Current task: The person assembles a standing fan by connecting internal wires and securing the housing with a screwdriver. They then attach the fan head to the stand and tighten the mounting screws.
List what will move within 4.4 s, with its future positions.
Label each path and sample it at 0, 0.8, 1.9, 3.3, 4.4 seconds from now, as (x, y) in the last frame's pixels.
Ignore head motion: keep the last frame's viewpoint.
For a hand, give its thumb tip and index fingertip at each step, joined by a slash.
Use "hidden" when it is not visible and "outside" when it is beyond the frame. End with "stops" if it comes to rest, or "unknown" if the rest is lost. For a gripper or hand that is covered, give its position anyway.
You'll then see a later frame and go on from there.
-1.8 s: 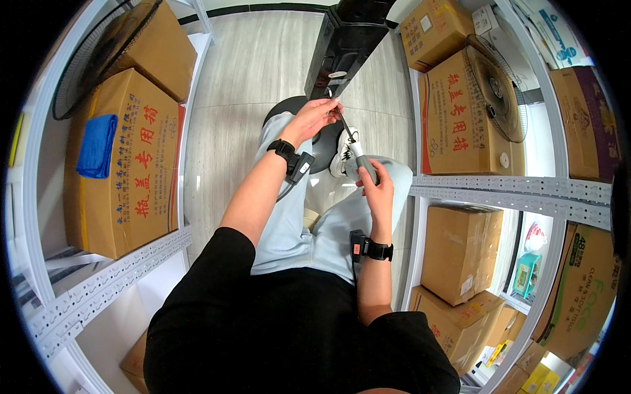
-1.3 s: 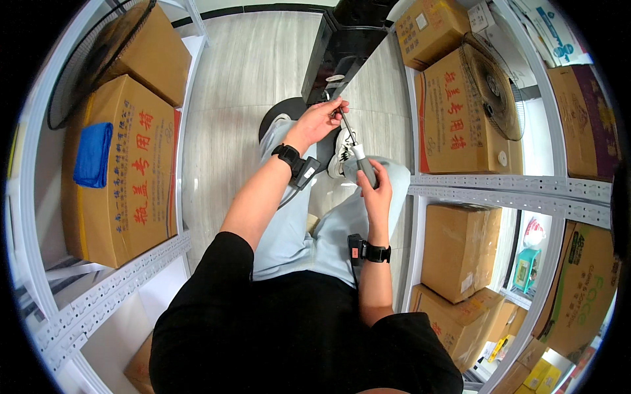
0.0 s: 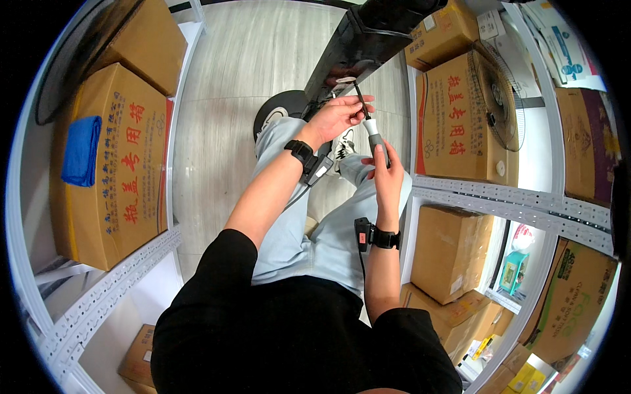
screwdriver with grey and white handle: (372, 128) (369, 126) (370, 125) (368, 125) (375, 151)
left hand: (360, 103)/(372, 99) (359, 103)/(369, 99) (354, 103)/(362, 103) (351, 103)/(360, 106) (350, 102)/(357, 107)
right hand: (376, 147)/(378, 141) (373, 149)/(381, 142) (374, 147)/(382, 140) (376, 147)/(380, 141) (377, 172)/(383, 164)

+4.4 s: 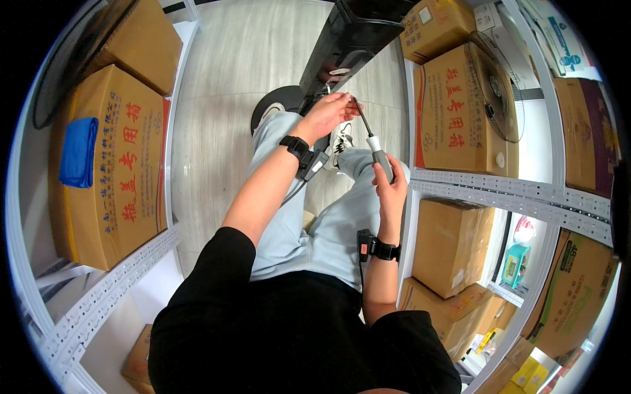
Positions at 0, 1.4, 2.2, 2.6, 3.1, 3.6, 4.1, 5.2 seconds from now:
screwdriver with grey and white handle: (374, 144) (386, 140) (386, 113) (380, 105) (389, 104) (386, 103) stops
left hand: (348, 95)/(355, 100) (364, 76)/(372, 84) (362, 58)/(369, 59) (365, 63)/(371, 61) (371, 63)/(374, 66) stops
right hand: (377, 165)/(383, 157) (388, 164)/(393, 154) (400, 144)/(403, 134) (397, 134)/(392, 124) (403, 134)/(411, 123) (398, 134)/(409, 126) (395, 133)/(405, 124) (399, 129)/(393, 124)

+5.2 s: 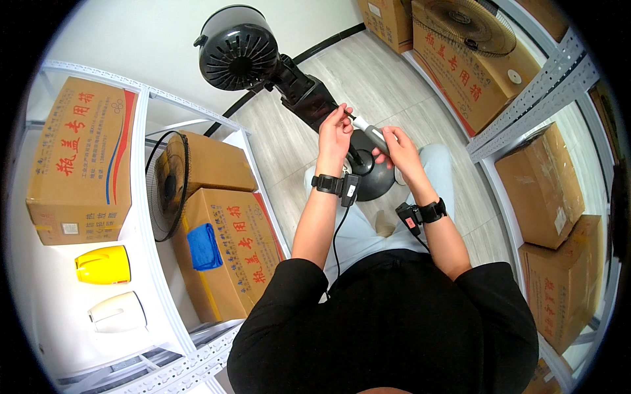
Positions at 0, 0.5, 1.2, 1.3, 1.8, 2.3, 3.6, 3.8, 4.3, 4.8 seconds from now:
screwdriver with grey and white handle: (361, 124) (361, 123) (362, 123) (361, 124) (363, 123) (362, 123) (363, 153) (364, 153) (360, 155) (348, 151)
left hand: (339, 107)/(343, 107) (339, 107)/(344, 106) (334, 122)/(340, 119) (334, 128)/(339, 126) (323, 135)/(329, 134) (295, 141)/(297, 137) (315, 130)/(321, 130) (316, 128)/(322, 129) (318, 126)/(323, 128) (317, 125)/(325, 122)
right hand: (378, 135)/(379, 131) (377, 134)/(379, 131) (375, 137)/(382, 123) (373, 137)/(381, 124) (376, 131)/(377, 129) (375, 132)/(375, 130) (375, 168)/(377, 156) (375, 169)/(378, 155) (372, 172)/(375, 155) (356, 167)/(361, 157)

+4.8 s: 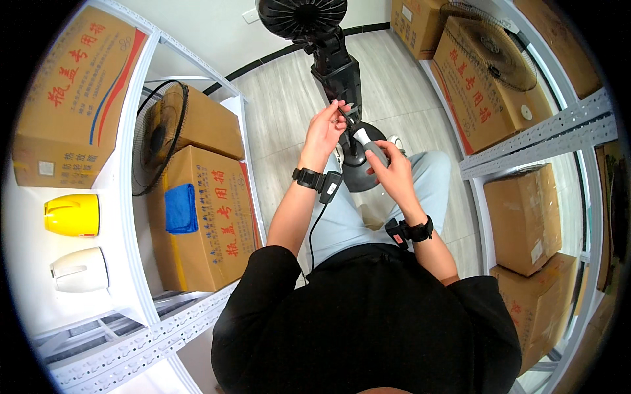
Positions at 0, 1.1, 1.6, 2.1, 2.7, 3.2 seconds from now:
screwdriver with grey and white handle: (362, 137) (361, 127) stops
right hand: (369, 154)/(374, 146) (372, 145)/(373, 136) (365, 144)/(364, 139) (367, 143)/(363, 143) (368, 142)/(373, 131) (363, 144)/(371, 133)

